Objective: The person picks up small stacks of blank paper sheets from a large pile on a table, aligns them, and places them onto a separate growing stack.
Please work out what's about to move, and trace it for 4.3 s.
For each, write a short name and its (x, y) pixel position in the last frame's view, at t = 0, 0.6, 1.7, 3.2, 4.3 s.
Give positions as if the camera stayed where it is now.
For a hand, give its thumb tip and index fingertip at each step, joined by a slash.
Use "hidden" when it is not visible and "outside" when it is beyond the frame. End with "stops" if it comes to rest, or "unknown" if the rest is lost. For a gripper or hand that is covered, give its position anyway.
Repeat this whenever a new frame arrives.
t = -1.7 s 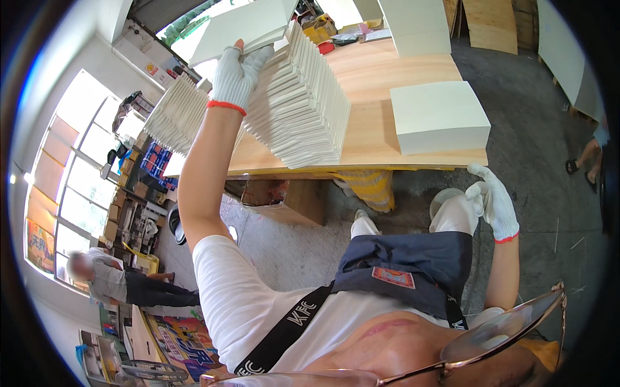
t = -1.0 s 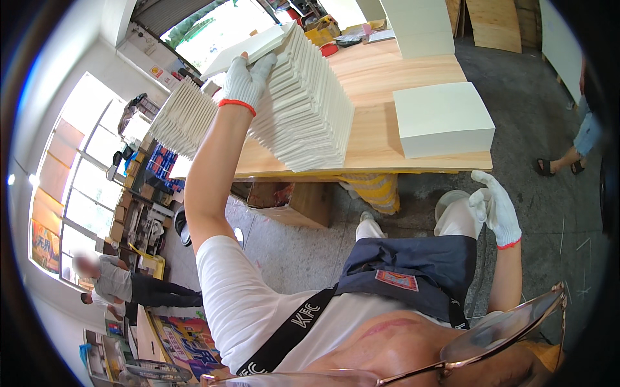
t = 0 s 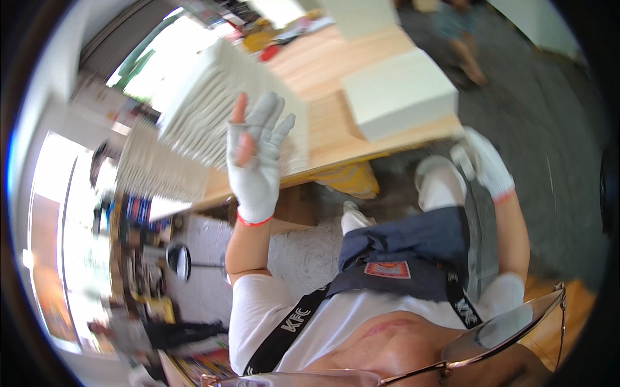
small stack of white paper sheets: (397, 85) (382, 82) (380, 80) (386, 81) (385, 80)
left hand: (247, 132)/(244, 97) (408, 84)/(416, 78) (419, 86)/(422, 73) (416, 83)/(425, 78) (422, 89)/(429, 75)
right hand: (467, 132)/(454, 134) (429, 80)/(445, 77) (437, 78)/(431, 61) (433, 72)/(439, 76) (437, 87)/(444, 84)

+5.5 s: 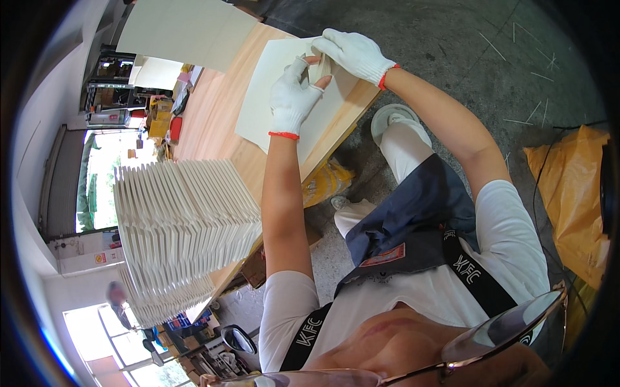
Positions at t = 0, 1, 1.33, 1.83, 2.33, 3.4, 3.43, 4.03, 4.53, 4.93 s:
small stack of white paper sheets: (275, 92) (276, 91) (277, 90) (277, 92) (325, 125) (108, 230) (108, 231) (115, 228) stops
left hand: (323, 77)/(315, 61) (320, 75)/(316, 61) (322, 76)/(315, 61) (327, 85)/(307, 52) (294, 171)/(305, 154) (112, 242)/(115, 232) (111, 243)/(115, 232) (110, 256)/(122, 234) (248, 198)/(233, 163) (308, 78)/(308, 68)
right hand: (320, 45)/(325, 47) (322, 44)/(327, 49) (323, 43)/(330, 49) (315, 59)/(316, 69) (377, 78)/(373, 84) (390, 103)/(375, 117) (390, 103)/(376, 117) (390, 104)/(376, 116) (367, 53)/(361, 58) (325, 65)/(340, 49)

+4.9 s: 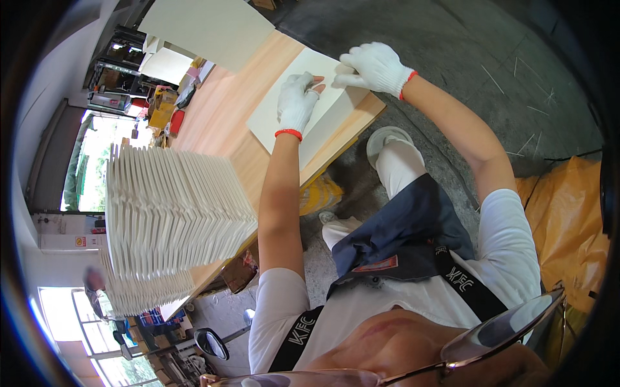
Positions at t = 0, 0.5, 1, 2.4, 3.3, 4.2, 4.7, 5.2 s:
left hand: (318, 89)/(318, 81) (329, 91)/(324, 74) (321, 84)/(317, 67) (332, 91)/(322, 75) (332, 92)/(329, 72) (338, 92)/(330, 75) (322, 82)/(321, 66) (328, 86)/(328, 76)
right hand: (336, 79)/(351, 66) (332, 59)/(334, 61) (336, 65)/(332, 61) (337, 65)/(330, 60) (344, 70)/(330, 57) (338, 60)/(344, 67) (344, 69)/(356, 69) (335, 60)/(337, 65)

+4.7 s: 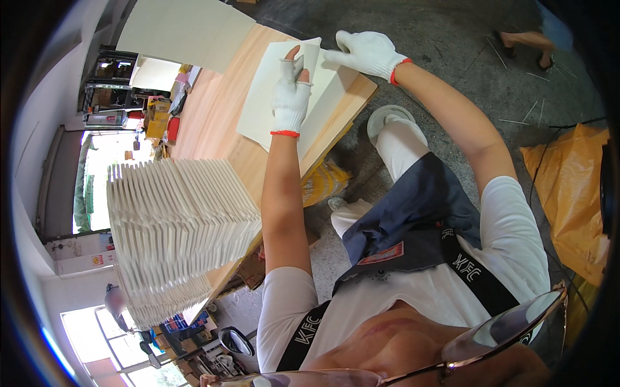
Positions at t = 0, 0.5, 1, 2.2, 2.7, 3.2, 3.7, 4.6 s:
small stack of white paper sheets: (275, 92) (276, 93) (276, 93) (276, 93) (276, 94) (311, 113) (164, 167) (107, 217)
left hand: (307, 70)/(305, 53) (315, 73)/(314, 63) (314, 71)/(313, 56) (324, 79)/(317, 63) (318, 77)/(310, 53) (290, 168)/(307, 147) (160, 241)/(157, 216) (99, 246)/(109, 227)
right hand: (329, 53)/(342, 51) (318, 45)/(322, 49) (319, 45)/(326, 49) (322, 45)/(330, 53) (318, 40)/(321, 56) (355, 63)/(353, 67) (384, 61)/(363, 81) (388, 74)/(372, 91)

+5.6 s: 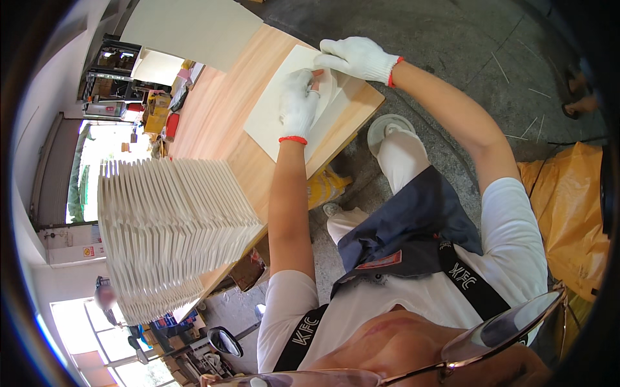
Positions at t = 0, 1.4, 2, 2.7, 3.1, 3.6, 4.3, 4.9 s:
left hand: (316, 84)/(318, 75) (322, 83)/(318, 69) (324, 87)/(320, 71) (330, 91)/(323, 78) (330, 92)/(326, 72) (327, 84)/(326, 65) (330, 86)/(323, 71) (334, 88)/(327, 73)
right hand: (320, 64)/(336, 60) (328, 57)/(327, 57) (332, 54)/(342, 55) (332, 57)/(336, 63) (333, 57)/(341, 60) (341, 73)/(352, 66) (330, 56)/(338, 63) (332, 58)/(338, 61)

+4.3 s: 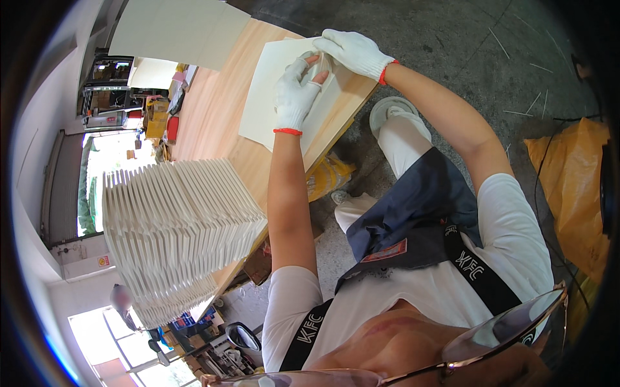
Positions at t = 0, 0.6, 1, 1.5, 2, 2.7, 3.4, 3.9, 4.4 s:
small stack of white paper sheets: (276, 92) (277, 92) (277, 92) (277, 92) (278, 91) (279, 92) (279, 90) (284, 95) (321, 123)
left hand: (321, 74)/(314, 59) (325, 75)/(317, 61) (312, 69)/(314, 57) (319, 71)/(317, 62) (324, 75)/(316, 61) (318, 76)/(324, 58) (331, 76)/(330, 59) (339, 116)/(326, 102) (300, 166)/(299, 149)
right hand: (318, 43)/(328, 49) (320, 45)/(327, 48) (329, 53)/(340, 50) (322, 45)/(329, 50) (323, 44)/(332, 50) (330, 38)/(336, 46) (338, 50)/(344, 50) (320, 62)/(315, 65) (391, 66)/(380, 71)

